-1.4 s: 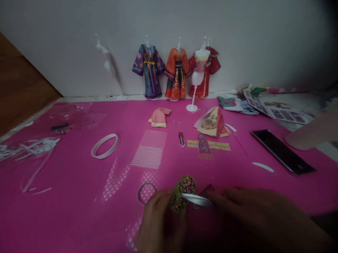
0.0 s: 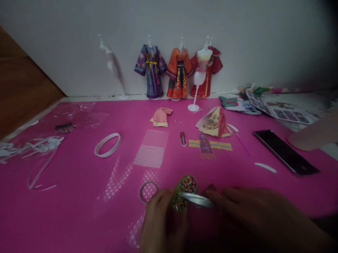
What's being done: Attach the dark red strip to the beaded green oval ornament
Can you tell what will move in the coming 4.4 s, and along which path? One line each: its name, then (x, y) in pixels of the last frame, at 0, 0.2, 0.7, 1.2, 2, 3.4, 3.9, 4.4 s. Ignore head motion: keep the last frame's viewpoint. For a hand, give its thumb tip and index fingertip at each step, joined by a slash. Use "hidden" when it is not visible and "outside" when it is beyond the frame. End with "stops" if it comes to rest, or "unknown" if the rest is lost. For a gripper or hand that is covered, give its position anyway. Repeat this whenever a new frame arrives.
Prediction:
green oval bead tray: (184, 193) (184, 192) (180, 185) (180, 182) stops
red-handled scissors: (211, 204) (212, 203) (236, 209) (236, 217) (235, 217) (233, 217) (241, 217) (230, 206)
left hand: (176, 204)/(173, 192) (175, 205)/(172, 192) (174, 197)/(172, 184) (178, 204)/(184, 196) (187, 216)/(200, 208) (189, 213)/(197, 208) (187, 213)/(196, 209) (175, 196)/(174, 182)
right hand: (234, 210)/(208, 200) (236, 208)/(209, 199) (260, 218)/(232, 211) (257, 226)/(232, 216) (255, 225)/(233, 218) (253, 225)/(237, 221) (259, 226)/(236, 216) (252, 218)/(232, 215)

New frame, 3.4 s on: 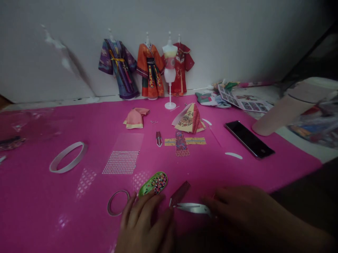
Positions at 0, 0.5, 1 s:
red-handled scissors: (206, 210) (213, 209) (202, 201)
left hand: (164, 217)/(172, 210) (161, 218)/(170, 212) (147, 203)/(145, 188)

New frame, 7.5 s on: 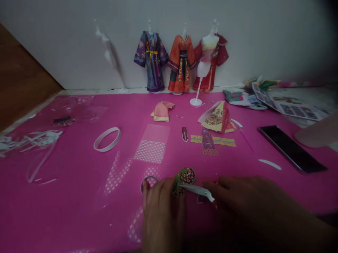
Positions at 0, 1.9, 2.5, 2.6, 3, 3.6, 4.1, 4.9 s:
red-handled scissors: (209, 195) (222, 195) (242, 216) (242, 215) (240, 214) stops
left hand: (175, 193)/(177, 180) (175, 192)/(175, 179) (184, 208)/(196, 205) (187, 209)/(200, 207) (189, 209)/(201, 203) (193, 209)/(202, 203) (196, 206)/(203, 204) (197, 209)/(203, 204)
right hand: (218, 209)/(213, 202) (244, 204)/(223, 200) (264, 226)/(237, 219) (263, 224)/(239, 219) (261, 223)/(238, 219) (261, 224)/(240, 218) (262, 226)/(242, 222) (259, 222)/(239, 219)

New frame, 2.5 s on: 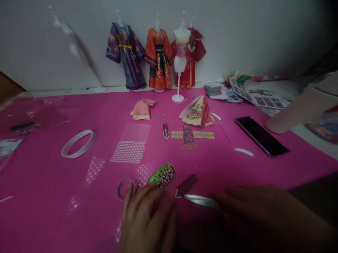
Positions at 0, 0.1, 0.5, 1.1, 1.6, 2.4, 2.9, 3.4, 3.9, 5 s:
red-handled scissors: (217, 205) (217, 204) (215, 204) (215, 204) (215, 205) (214, 204) (214, 204) (214, 204) (214, 203) (223, 154)
left hand: (162, 207)/(173, 202) (166, 208)/(178, 203) (169, 207)/(180, 199) (172, 206)/(181, 199) (173, 203)/(181, 200) (175, 206)/(181, 200) (172, 206)/(181, 199) (172, 207)/(181, 198) (172, 208)/(180, 198) (157, 205)/(168, 202)
right hand: (236, 211)/(213, 208) (235, 210)/(214, 208) (234, 209)/(214, 208) (234, 210)/(215, 208) (234, 211)/(217, 211) (232, 209)/(215, 208) (232, 209)/(214, 210) (232, 208)/(213, 207) (232, 208)/(213, 205) (224, 157)/(223, 155)

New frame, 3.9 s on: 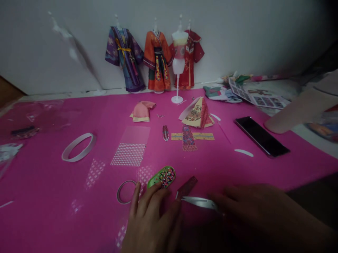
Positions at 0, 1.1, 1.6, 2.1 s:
red-handled scissors: (214, 205) (223, 155) (217, 154) (220, 157)
left hand: (173, 211)/(181, 201) (158, 208)/(168, 205) (150, 218)/(164, 214) (135, 212)/(150, 206)
right hand: (233, 210)/(214, 207) (224, 159)/(224, 156) (215, 159)/(213, 152) (188, 178)/(190, 171)

